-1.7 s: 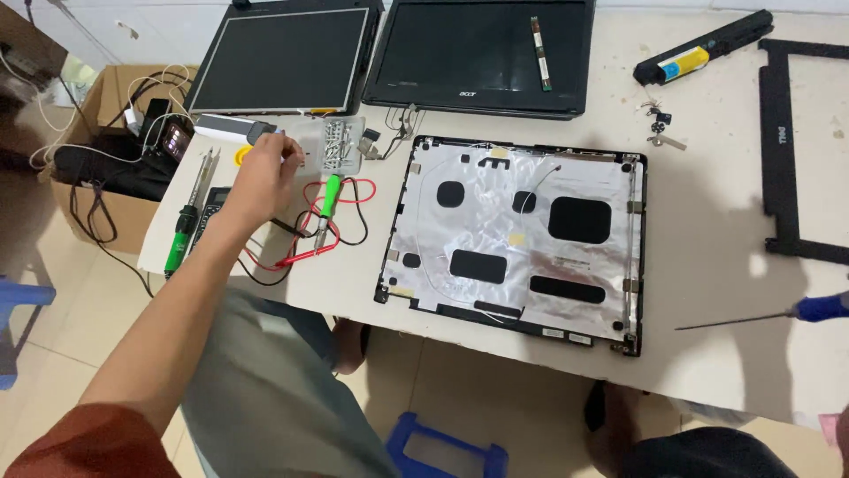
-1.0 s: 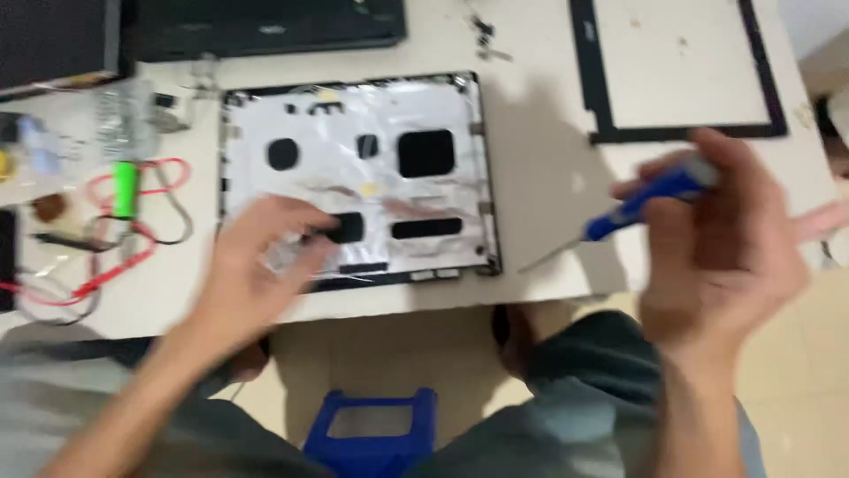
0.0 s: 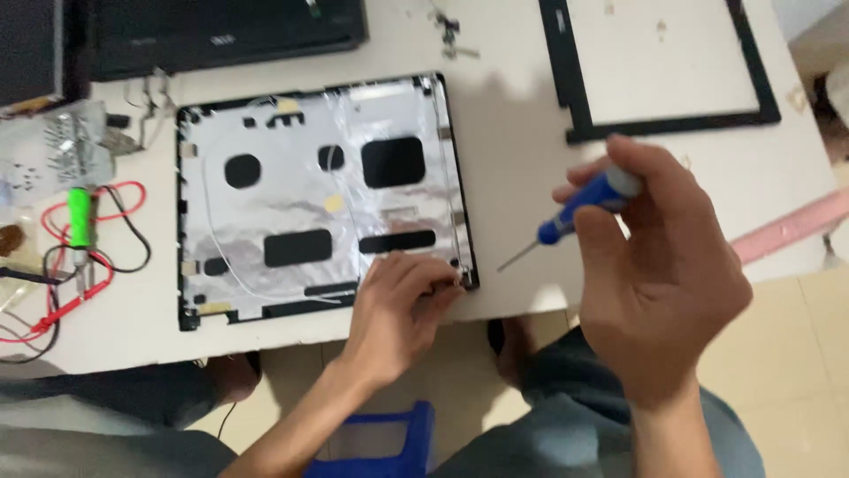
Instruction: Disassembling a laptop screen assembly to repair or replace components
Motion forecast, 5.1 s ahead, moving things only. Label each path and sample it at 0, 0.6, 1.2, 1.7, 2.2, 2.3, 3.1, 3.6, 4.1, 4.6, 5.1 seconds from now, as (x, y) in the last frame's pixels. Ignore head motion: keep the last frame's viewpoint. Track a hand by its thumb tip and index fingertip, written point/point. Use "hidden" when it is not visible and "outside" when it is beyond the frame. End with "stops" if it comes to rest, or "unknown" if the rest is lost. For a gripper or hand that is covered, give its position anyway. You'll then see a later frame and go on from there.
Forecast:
blue-handled screwdriver: (557, 228) outside outside outside outside stops
left hand: (454, 287)/(453, 277) (446, 288)/(444, 276) (405, 83)/(410, 57) (410, 75)/(416, 69) stops
right hand: (590, 197)/(616, 144) outside outside outside outside outside outside outside outside stops

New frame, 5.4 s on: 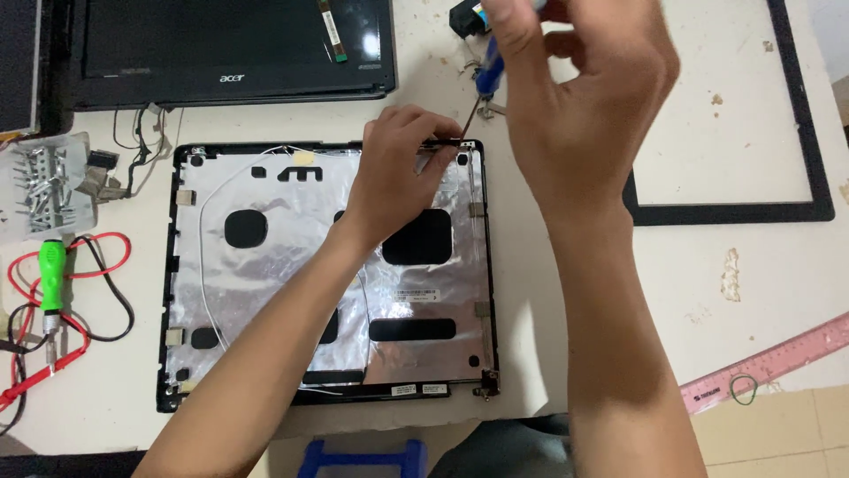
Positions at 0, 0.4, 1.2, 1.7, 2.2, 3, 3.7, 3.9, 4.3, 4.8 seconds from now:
blue-handled screwdriver: (488, 77) (496, 69) (490, 54) (492, 40) (511, 31) (513, 43) (519, 62) (529, 56) (596, 46) (580, 80)
left hand: (450, 150)/(458, 137) (449, 152)/(455, 139) (447, 144)/(459, 110) (514, 63)/(488, 24) (507, 61)/(509, 37) (514, 89)/(491, 59) (446, 129)/(471, 105) (448, 154)/(458, 145) (461, 150)/(465, 147) (411, 163)/(423, 151)
right hand: outside/(509, 0) outside/(514, 3) outside outside outside outside outside (519, 0)/outside outside unknown

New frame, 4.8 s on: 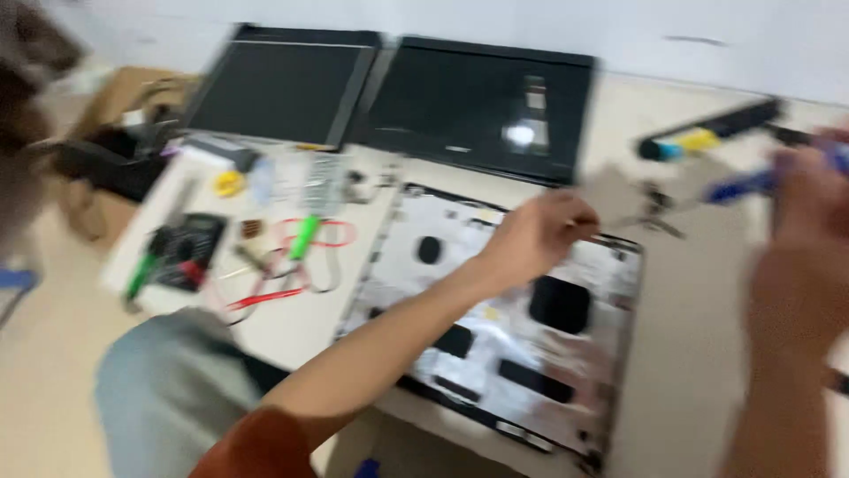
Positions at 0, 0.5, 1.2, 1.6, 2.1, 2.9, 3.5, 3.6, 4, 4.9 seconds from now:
blue-handled screwdriver: (754, 209) (738, 219) (769, 327) (783, 255) (772, 255) (760, 263) (727, 259) (728, 262) (616, 283) (656, 297)
long metal hinge bracket: (613, 356) (613, 356) (613, 356) (613, 340) (613, 333) (449, 85) (457, 79) (454, 81) (424, 104) (424, 104)
left hand: (576, 231)/(590, 225) (263, 172)/(269, 162) (507, 370)/(510, 356) (618, 335)/(592, 340) (619, 331)/(602, 339) (435, 89)/(434, 84) (446, 81)/(446, 69) (445, 76)/(439, 72) (369, 281)/(370, 259) (345, 340)/(358, 320)

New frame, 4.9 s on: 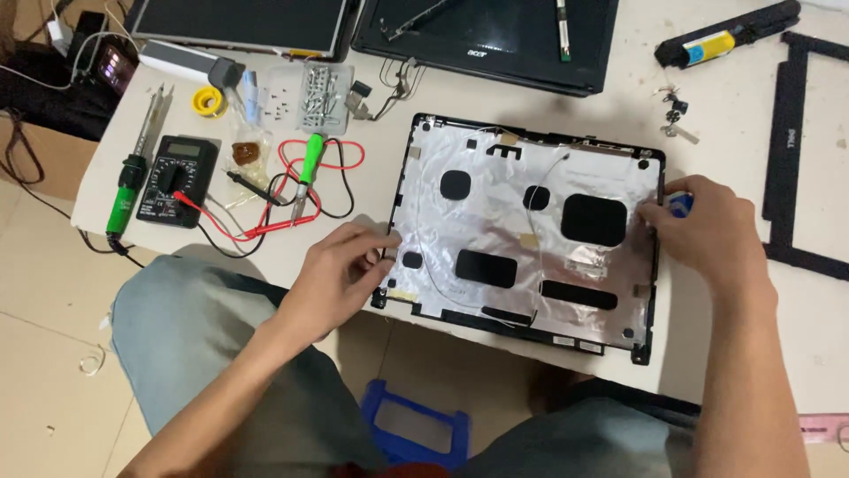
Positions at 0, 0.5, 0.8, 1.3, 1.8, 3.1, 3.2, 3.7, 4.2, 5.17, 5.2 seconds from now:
blue-handled screwdriver: (682, 207) (682, 203) (681, 203) (683, 214) (690, 239) (671, 274) (619, 287) (581, 282) (643, 291) (630, 279) (628, 280)
thin antenna wire: (539, 243) (539, 243) (539, 243) (539, 243) (539, 243) (539, 243) (539, 243) (553, 257) (614, 260) (581, 266) (582, 267)
left hand: (388, 263)/(399, 243) (387, 261)/(399, 234) (381, 267)/(399, 252) (370, 299)/(379, 292) (382, 296)/(384, 286) (515, 328)/(519, 320) (513, 329)/(516, 319) (540, 339)/(537, 327) (523, 325)/(526, 309) (501, 308)/(513, 295) (504, 308)/(517, 295)
right hand: (644, 209)/(664, 197) (640, 207)/(666, 193) (641, 208)/(671, 197) (644, 209)/(674, 187) (652, 232)/(668, 217) (644, 270)/(643, 251) (598, 285)/(594, 269) (566, 284)/(574, 286) (623, 287)/(649, 315) (607, 273)/(604, 266) (605, 273)/(602, 265)

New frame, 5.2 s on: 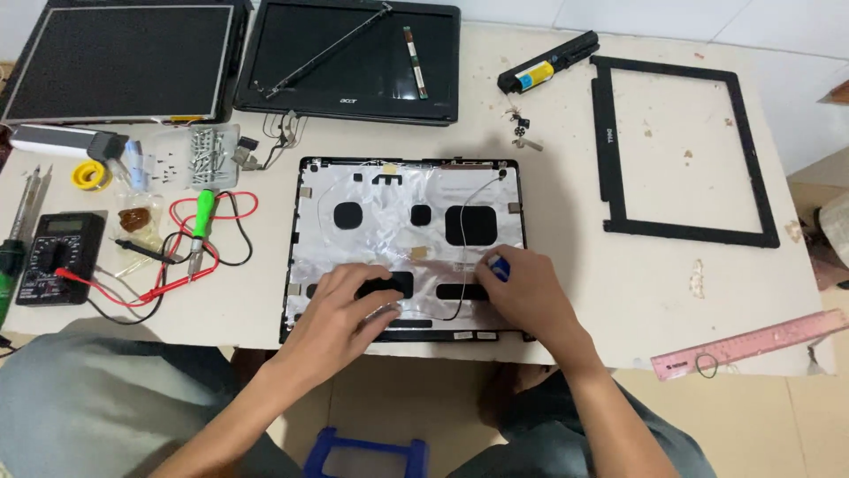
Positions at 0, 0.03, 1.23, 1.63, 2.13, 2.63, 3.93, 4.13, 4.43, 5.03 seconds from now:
blue-handled screwdriver: (501, 268) (499, 269) (557, 260) (535, 256) (535, 250) (534, 253) (536, 250) (539, 246) (534, 246) (523, 244)
thin antenna wire: (464, 266) (465, 266) (525, 264) (506, 263) (510, 252) (503, 255) (507, 241) (511, 237) (507, 239) (500, 235)
left hand: (391, 314)/(400, 300) (395, 313)/(403, 299) (512, 296)/(519, 279) (516, 295)/(518, 279) (513, 281)/(516, 281) (518, 192)/(514, 194) (498, 172)/(492, 174) (505, 170)/(494, 167) (510, 168)/(497, 174) (506, 183)/(506, 180)
right hand: (480, 266)/(482, 261) (478, 267)/(480, 261) (544, 258)/(544, 259) (523, 262)/(526, 257) (518, 249)/(510, 244) (517, 252)/(513, 248) (526, 239)/(527, 237) (530, 239)/(530, 235) (527, 238)/(525, 236) (520, 242)/(517, 232)

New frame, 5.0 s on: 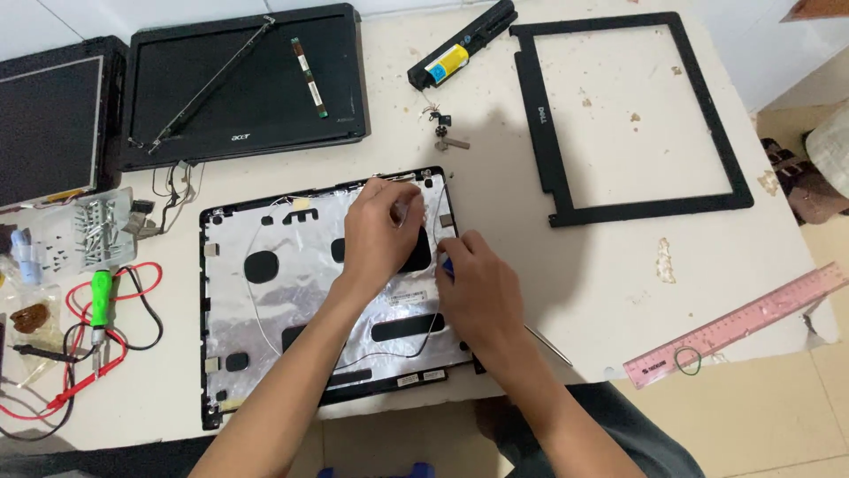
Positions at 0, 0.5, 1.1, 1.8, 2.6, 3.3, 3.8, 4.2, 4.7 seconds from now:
left hand: (417, 201)/(418, 197) (430, 203)/(416, 201) (441, 201)/(425, 198) (437, 185)/(434, 193) (412, 189)/(404, 193) (413, 188)/(416, 189) (413, 186)/(422, 182) (417, 182)/(425, 178) (430, 187)/(430, 176)
right hand: (444, 266)/(441, 254) (450, 270)/(440, 260) (450, 264)/(450, 257) (452, 273)/(452, 266) (450, 272)/(447, 258) (448, 269)/(447, 255) stops

